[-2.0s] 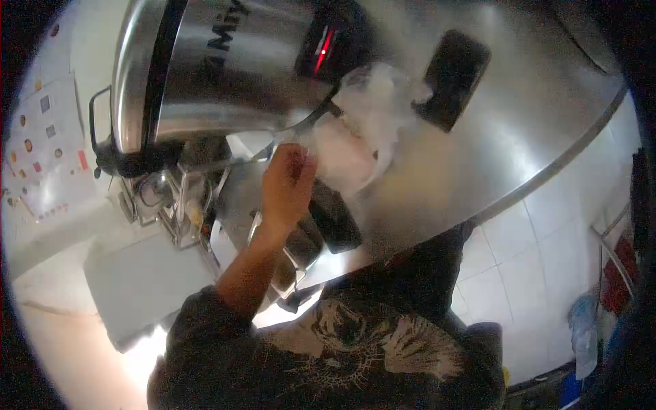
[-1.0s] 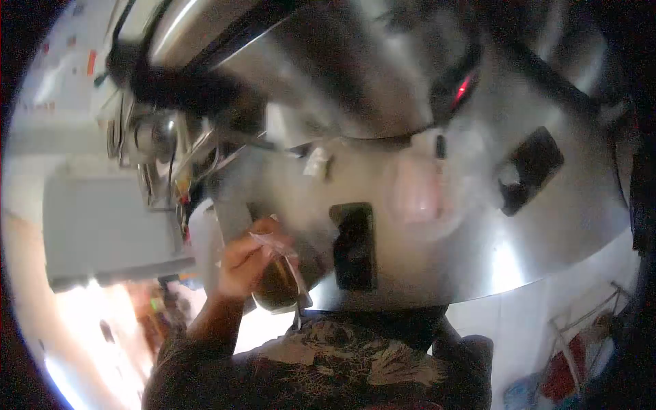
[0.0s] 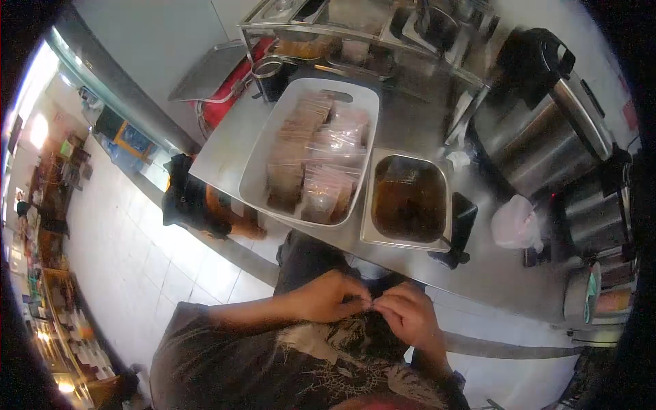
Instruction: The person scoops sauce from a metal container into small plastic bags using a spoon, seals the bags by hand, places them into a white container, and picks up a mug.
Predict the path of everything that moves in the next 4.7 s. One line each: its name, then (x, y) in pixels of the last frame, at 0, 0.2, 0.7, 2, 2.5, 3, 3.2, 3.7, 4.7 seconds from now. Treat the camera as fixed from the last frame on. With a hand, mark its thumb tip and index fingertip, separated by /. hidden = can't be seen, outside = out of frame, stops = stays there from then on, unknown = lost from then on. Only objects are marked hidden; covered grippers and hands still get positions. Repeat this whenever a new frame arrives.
small clear zip bag: (371, 305) (364, 303) (373, 295) (366, 287) (368, 284) (355, 285) (353, 279) (359, 258) (362, 267)
square steel sauce container: (409, 200) (409, 200) (409, 200) (409, 200) (409, 200) (409, 200) (409, 200) (407, 201) (423, 217)
left hand: (365, 309)/(368, 304) (358, 308)/(361, 304) (363, 308)/(364, 310) (362, 291)/(382, 269) (359, 288)/(370, 271) (372, 306)/(377, 285) (374, 295)/(373, 279) (366, 235)/(366, 233) (376, 256)/(376, 251)
right hand: (379, 310)/(378, 302) (374, 314)/(369, 307) (375, 306)/(372, 298) (373, 301)/(366, 289) (367, 311)/(364, 297) (393, 294)/(406, 274) (447, 262)/(472, 248) (444, 233)/(446, 221) (463, 258)/(463, 250)

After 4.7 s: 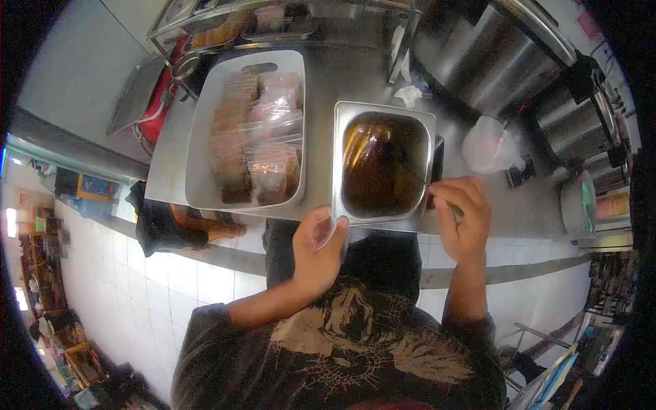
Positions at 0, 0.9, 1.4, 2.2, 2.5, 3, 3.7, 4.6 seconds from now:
small clear zip bag: (332, 236) (320, 234) (326, 197) (377, 135) (375, 129) (371, 126) (364, 125) (358, 147)
long black-handled sauce spoon: (418, 179) (411, 179) (444, 154) (476, 136) (463, 142) (455, 151) (423, 166) (418, 189)
square steel sauce container: (383, 164) (365, 157) (370, 161) stops
left hand: (344, 220)/(342, 215) (338, 226)/(336, 221) (368, 223)/(341, 174) (418, 161)/(391, 126) (414, 151)/(393, 108) (407, 145)/(382, 124) (390, 139)/(373, 127) (363, 155)/(370, 123)
right hand: (439, 197)/(437, 188) (461, 190)/(446, 185) (493, 176)/(478, 166) (533, 178)/(517, 156) (521, 191)/(506, 168) (494, 206)/(491, 191) (454, 217)/(451, 209) (428, 196)/(436, 170)

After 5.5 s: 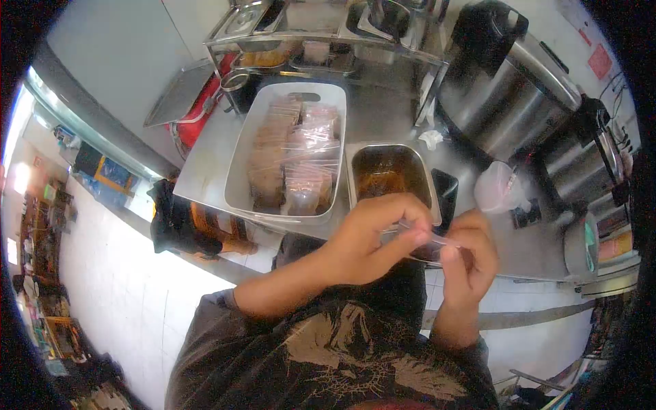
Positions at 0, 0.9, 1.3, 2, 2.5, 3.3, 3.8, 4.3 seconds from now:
small clear zip bag: (426, 242) (414, 242) (266, 176) hidden hidden hidden hidden hidden
left hand: (425, 242)/(419, 235) (389, 231)/(389, 228) (257, 173)/(253, 172) (293, 186)/(297, 172) (360, 281)/(360, 273) (355, 280)/(372, 270) (362, 292)/(379, 285) (369, 292)/(380, 286)
right hand: (437, 248)/(445, 240) (414, 243)/(423, 228) (437, 136)/(448, 126) (502, 180)/(507, 179) (499, 181)/(504, 170) (521, 172)/(522, 171) (527, 178)/(528, 179) (536, 185)/(534, 189)

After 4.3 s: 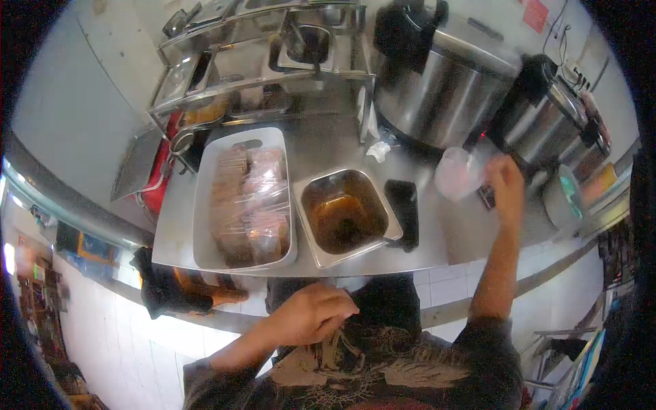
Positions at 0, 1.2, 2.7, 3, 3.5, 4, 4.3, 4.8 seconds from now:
small clear zip bag: (485, 159) (351, 305) (341, 304) (334, 302) (307, 269) (313, 282) (315, 281) (319, 281)
square steel sauce container: (345, 215) (345, 215) (345, 215) (345, 215) (343, 214) (356, 224) stops
left hand: (345, 319)/(353, 310) (350, 314)/(351, 319) (342, 309)/(346, 279) (344, 304)/(342, 291) (319, 262)/(316, 255) (334, 274)/(330, 271) stops
right hand: (492, 165)/(491, 170) (359, 313)/(354, 303) (353, 318)/(345, 309) (366, 321)/(380, 295) (394, 234)/(398, 225) (398, 251)/(395, 243) (402, 246)/(395, 238) (420, 249)/(417, 244)

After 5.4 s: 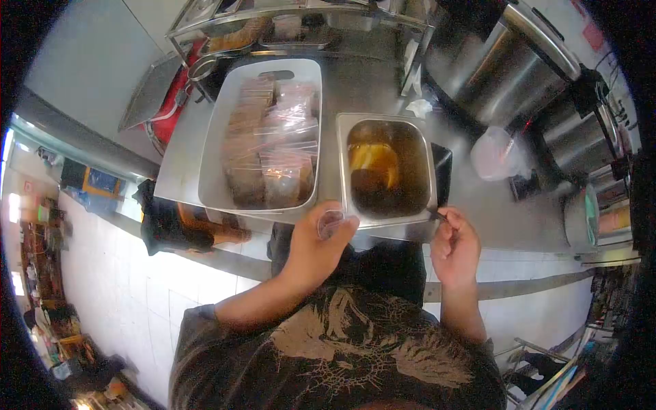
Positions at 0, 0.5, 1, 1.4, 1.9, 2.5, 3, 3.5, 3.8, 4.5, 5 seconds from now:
small clear zip bag: (331, 225) (341, 261) (362, 159) (380, 143) (386, 142) (381, 136) (369, 136) (372, 136) (360, 140) (395, 229) (348, 234)
long black-handled sauce spoon: (418, 203) (439, 176) (465, 161) (479, 152) (463, 154) (449, 157) (436, 164) (446, 147) (456, 143) hidden hidden
left hand: (354, 222)/(350, 216) (360, 285)/(366, 239) (399, 183)/(379, 156) (414, 169)/(388, 138) (419, 162)/(400, 130) (413, 150)/(398, 137) (405, 145)/(396, 129) (407, 141)/(396, 132) (391, 142)/(385, 141) (386, 273)/(398, 219) (345, 253)/(340, 225)
right hand: (455, 219)/(446, 217) (486, 200)/(476, 194) (513, 192)/(503, 183) (530, 190)/(519, 180) (525, 200)/(511, 188) (498, 213)/(494, 203) (483, 218)/(478, 212) (498, 191)/(492, 179) (505, 187)/(495, 176) (402, 236)/(403, 210) (356, 240)/(362, 232)

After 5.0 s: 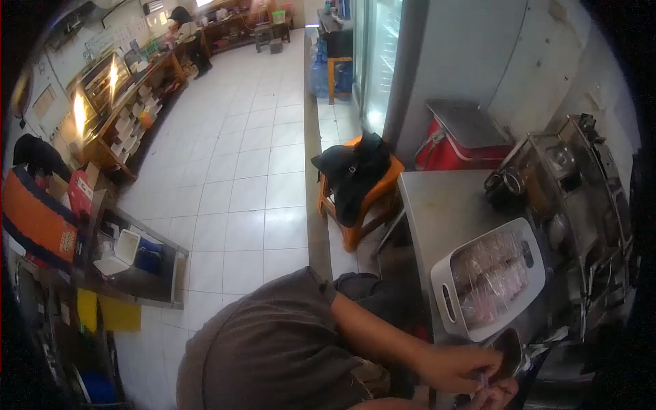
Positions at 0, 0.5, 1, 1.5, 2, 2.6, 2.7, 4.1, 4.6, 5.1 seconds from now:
small clear zip bag: (482, 384) (486, 388) (486, 390) (479, 392) (498, 339) (494, 303) hidden hidden hidden hidden
left hand: (469, 389)/(485, 377) (481, 387)/(483, 379) (478, 386)/(476, 378) (475, 387)/(478, 384) (506, 328)/(507, 324) (496, 306)/(505, 300) (492, 325)/(502, 320) unknown
right hand: (484, 391)/(484, 390) (492, 396)/(490, 386) (489, 394)/(486, 384) (483, 397)/(479, 397) outside/(499, 407) outside outside unknown

